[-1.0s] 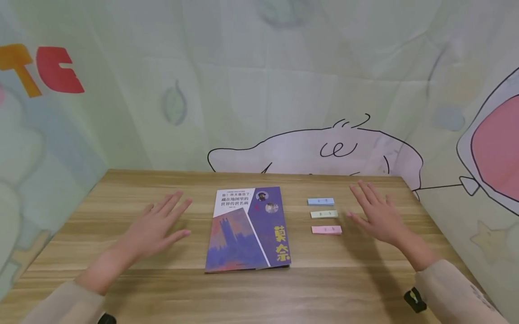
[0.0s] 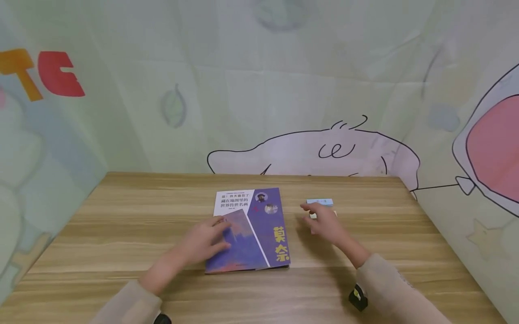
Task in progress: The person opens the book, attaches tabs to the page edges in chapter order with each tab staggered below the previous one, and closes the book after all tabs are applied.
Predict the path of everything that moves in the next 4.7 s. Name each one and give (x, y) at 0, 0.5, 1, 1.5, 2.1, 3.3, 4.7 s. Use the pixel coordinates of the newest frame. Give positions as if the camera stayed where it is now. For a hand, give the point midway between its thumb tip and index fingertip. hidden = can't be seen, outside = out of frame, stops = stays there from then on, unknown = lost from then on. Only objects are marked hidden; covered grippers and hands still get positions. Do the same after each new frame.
left hand: (223, 232) (237, 236) (247, 240) (247, 241) (247, 241) (247, 239) (258, 209)
right hand: (291, 210) (280, 213) (272, 216) (272, 219) (272, 217) (268, 217) (258, 203)

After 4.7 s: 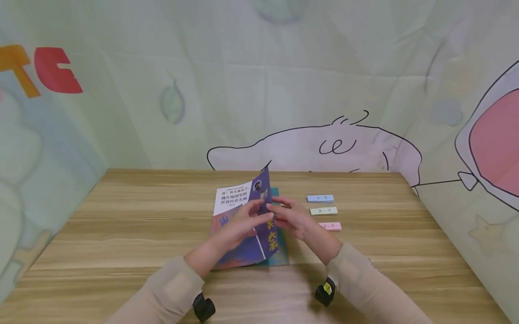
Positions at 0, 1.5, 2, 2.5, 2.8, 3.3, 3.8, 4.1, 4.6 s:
purple picture book: (247, 225) (248, 226) (246, 225) (237, 224) (231, 223) (215, 224) (212, 225) stops
left hand: (259, 206) (239, 209) (215, 205) (192, 202) (177, 202) (142, 208) (127, 213) (123, 220) (127, 229)
right hand: (259, 200) (240, 204) (226, 203) (217, 207) (211, 213) (195, 236) (191, 254) (190, 259) (190, 265)

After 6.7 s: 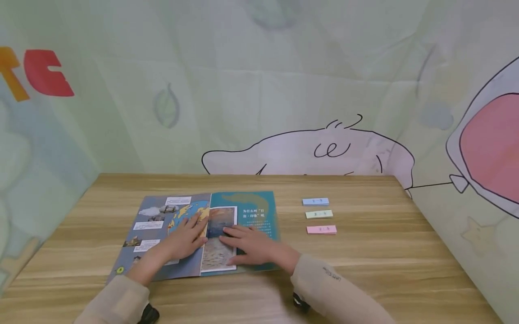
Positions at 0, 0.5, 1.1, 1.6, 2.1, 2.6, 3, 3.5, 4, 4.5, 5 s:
right hand: (215, 248) (231, 247) (242, 247) (251, 246) (251, 246) (250, 246) (253, 239) (272, 217) (292, 204) (305, 199) (312, 199)

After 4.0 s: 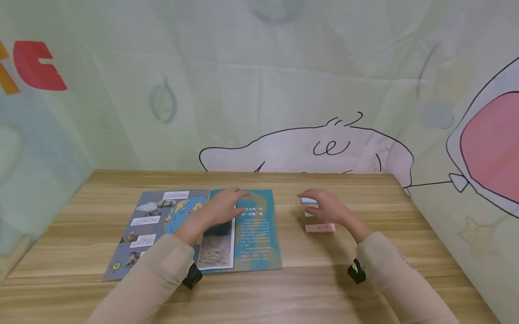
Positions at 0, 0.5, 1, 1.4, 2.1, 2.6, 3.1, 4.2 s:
left hand: (240, 200) (259, 195) (274, 198) (283, 199) (293, 197) stops
right hand: (291, 203) (304, 197) (311, 197) (310, 197) (308, 202) stops

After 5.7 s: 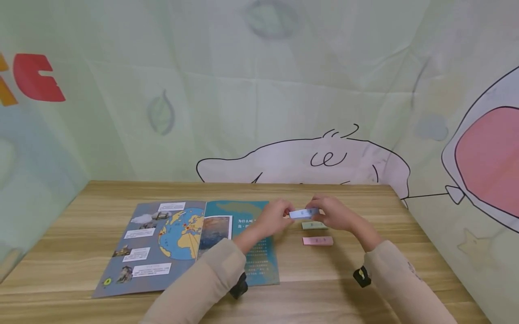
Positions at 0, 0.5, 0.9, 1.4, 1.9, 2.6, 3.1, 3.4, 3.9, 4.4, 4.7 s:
blue sticky tab pad: (303, 213) (303, 217) (302, 222) (302, 227) (300, 238) (293, 250) (283, 260) (278, 266) (270, 278) (266, 285) (267, 285)
left hand: (285, 216) (285, 220) (283, 225) (282, 232) (281, 242) (273, 254) (262, 265) (257, 271) (251, 283) (247, 288) (247, 288)
right hand: (298, 214) (299, 218) (298, 223) (297, 230) (295, 239) (289, 251) (279, 261) (273, 266) (265, 279) (261, 284) (260, 283)

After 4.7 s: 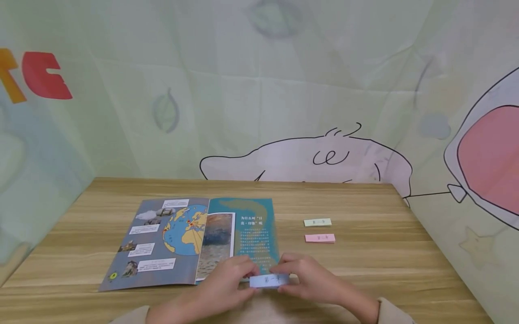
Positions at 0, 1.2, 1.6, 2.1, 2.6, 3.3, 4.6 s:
blue sticky tab pad: (269, 281) (268, 282) (267, 282) (267, 284) (266, 286) (265, 290) (258, 296)
single blue chapter tab: hidden hidden hidden hidden (266, 283) (270, 277) (280, 252)
right hand: (263, 279) (266, 276) (267, 278) (267, 280) (267, 281) (272, 272) (280, 248)

